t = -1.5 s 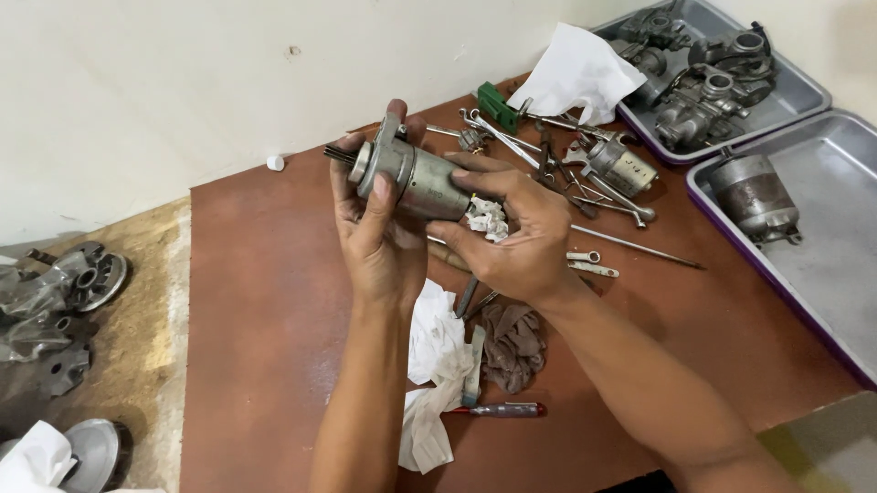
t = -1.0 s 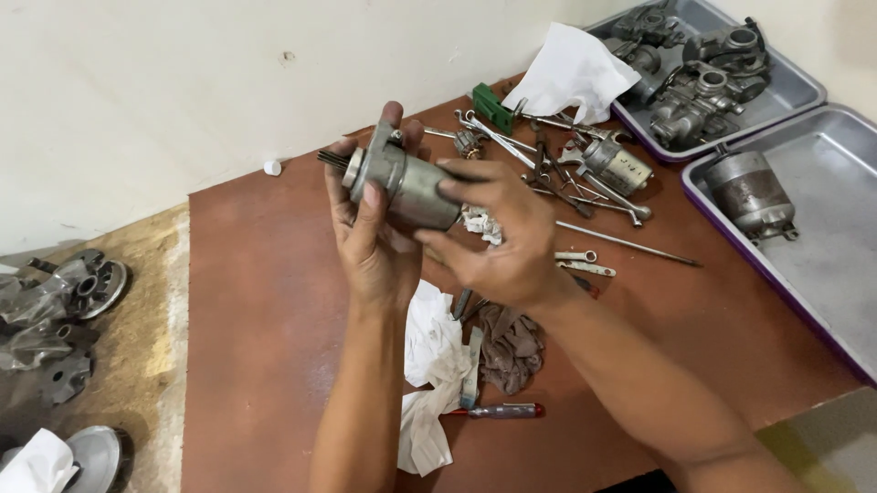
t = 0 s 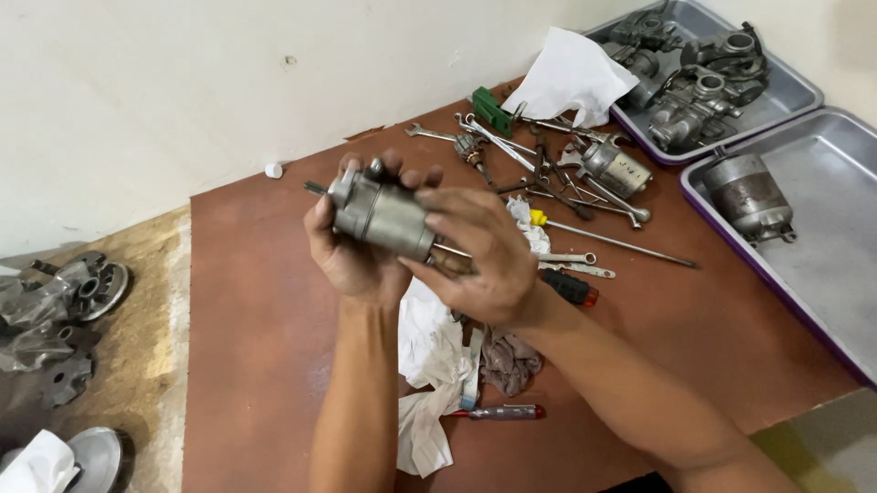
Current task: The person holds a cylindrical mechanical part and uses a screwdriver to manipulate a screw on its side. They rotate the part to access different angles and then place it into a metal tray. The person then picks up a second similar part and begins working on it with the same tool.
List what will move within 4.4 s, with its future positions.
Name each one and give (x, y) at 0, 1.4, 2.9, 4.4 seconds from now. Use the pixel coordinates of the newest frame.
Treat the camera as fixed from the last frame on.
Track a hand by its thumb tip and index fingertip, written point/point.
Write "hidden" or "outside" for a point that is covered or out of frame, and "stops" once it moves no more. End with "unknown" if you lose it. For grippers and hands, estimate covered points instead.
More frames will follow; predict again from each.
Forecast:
silver cylindrical starter motor with splined shaft: (381, 216) (384, 194) stops
left hand: (320, 188)/(353, 162) (318, 177)/(370, 161) (317, 177)/(376, 156) (324, 181)/(340, 175)
right hand: (398, 248)/(425, 212) (421, 223)/(429, 221) (416, 225)/(424, 217) (413, 224)/(422, 223)

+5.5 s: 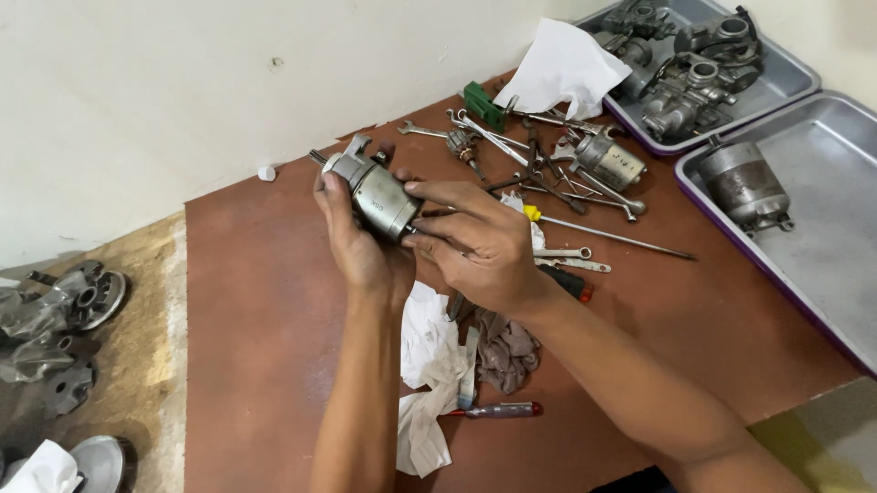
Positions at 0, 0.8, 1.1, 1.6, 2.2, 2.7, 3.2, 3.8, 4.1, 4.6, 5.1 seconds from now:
silver cylindrical starter motor with splined shaft: (375, 194) (352, 195) (363, 196) (365, 195) (362, 197) (361, 195) (360, 194) (370, 194) (374, 194) stops
left hand: (321, 175)/(328, 162) (296, 198)/(282, 166) (314, 195)/(295, 166) (302, 190)/(295, 163) (301, 192)/(290, 165) (295, 191)/(304, 170) (298, 186)/(304, 167) (307, 181)/(305, 157) (313, 182)/(315, 155) (318, 182)/(322, 158) (317, 182)/(322, 159)
right hand: (409, 225)/(415, 227) (411, 219)/(416, 217) (411, 219)/(418, 233) (418, 223)/(422, 222) (418, 227)/(431, 232) (420, 232)/(436, 238) (416, 237)/(435, 245) (418, 230)/(434, 241) stops

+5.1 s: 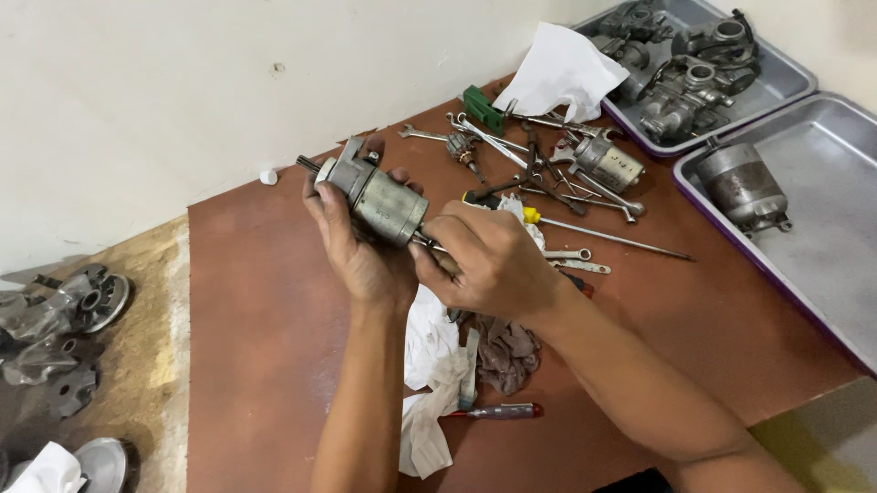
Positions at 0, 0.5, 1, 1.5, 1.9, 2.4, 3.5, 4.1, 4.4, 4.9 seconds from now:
left hand: (314, 188)/(319, 165) (305, 186)/(307, 163) (305, 186)/(308, 161) (307, 186)/(314, 166) (308, 183)/(315, 163) (310, 187)/(313, 166) (302, 191)/(309, 169) (300, 190)/(299, 163) (300, 188)/(305, 164) (299, 192)/(305, 169)

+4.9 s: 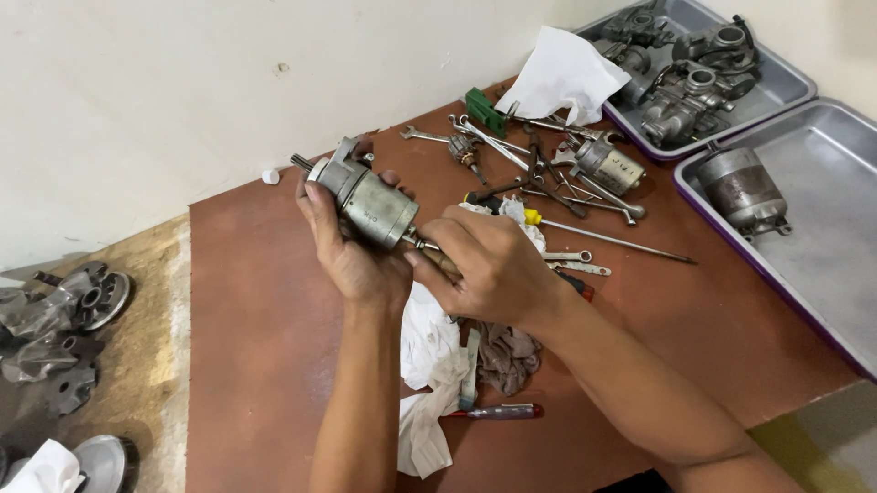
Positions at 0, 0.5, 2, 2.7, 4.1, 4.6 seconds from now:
left hand: (303, 190)/(308, 167) (309, 187)/(317, 167) (296, 198)/(294, 167) (291, 209)/(290, 176) (290, 210)/(287, 181) (299, 212)/(295, 184)
right hand: (410, 245)/(428, 243) (413, 243)/(428, 255) (412, 246)/(412, 279) (409, 252)/(407, 258) (413, 247)/(406, 247) (409, 241)/(409, 259)

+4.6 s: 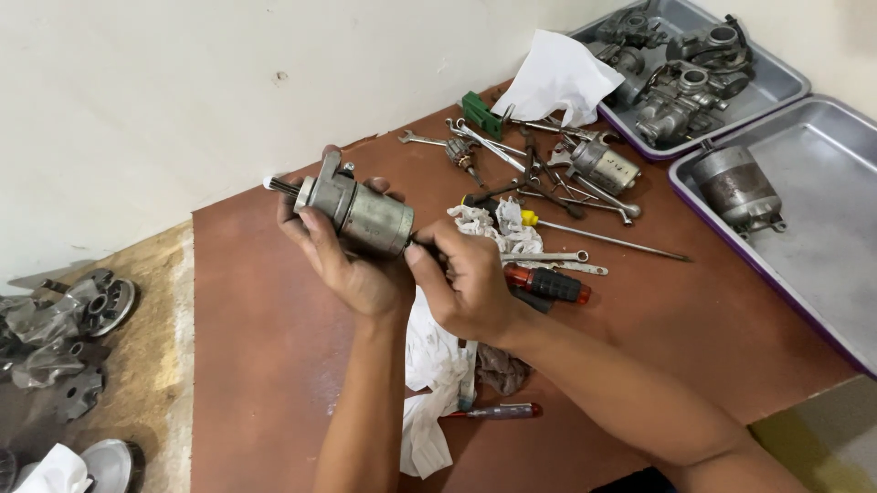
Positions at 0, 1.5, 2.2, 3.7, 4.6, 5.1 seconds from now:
silver cylindrical starter motor with splined shaft: (359, 214) (358, 213) (355, 214) (361, 214) (358, 214) (380, 216)
left hand: (301, 216)/(297, 188) (306, 215)/(292, 176) (300, 217)/(288, 177) (303, 215)/(300, 177) (297, 217)/(290, 175) (327, 210)/(324, 174)
right hand: (411, 244)/(410, 262) (410, 253)/(419, 243) (408, 259)/(410, 246) (407, 263)/(418, 255) (405, 258)/(420, 251) (400, 263)/(419, 197)

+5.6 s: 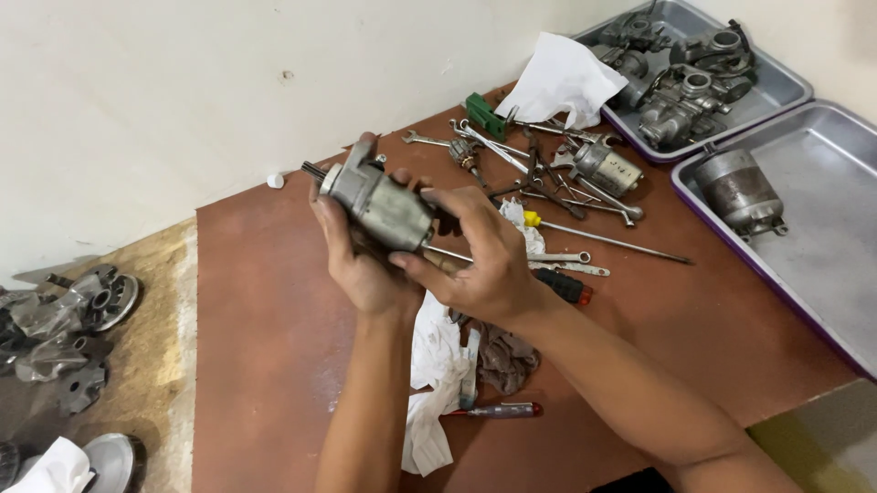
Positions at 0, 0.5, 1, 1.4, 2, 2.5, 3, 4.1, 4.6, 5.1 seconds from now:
silver cylindrical starter motor with splined shaft: (381, 204) (367, 203) (369, 207) (361, 204) (363, 210) (366, 218) (409, 212) (408, 234) (372, 230) (368, 232)
left hand: (319, 203)/(324, 160) (303, 206)/(299, 174) (300, 209)/(304, 168) (305, 198)/(341, 169) (291, 195)/(318, 157) (276, 212)/(314, 162) (345, 209)/(349, 153) (379, 225)/(388, 165) (331, 200)/(348, 204) (322, 220)/(338, 220)
right hand: (398, 254)/(428, 191) (414, 229)/(417, 226) (420, 241)/(428, 271) (413, 231)/(426, 221) (427, 228)/(420, 246) (427, 237)/(418, 260) (401, 248)/(427, 191) (401, 251)/(419, 206) (400, 252)/(383, 203) (402, 252)/(406, 244)

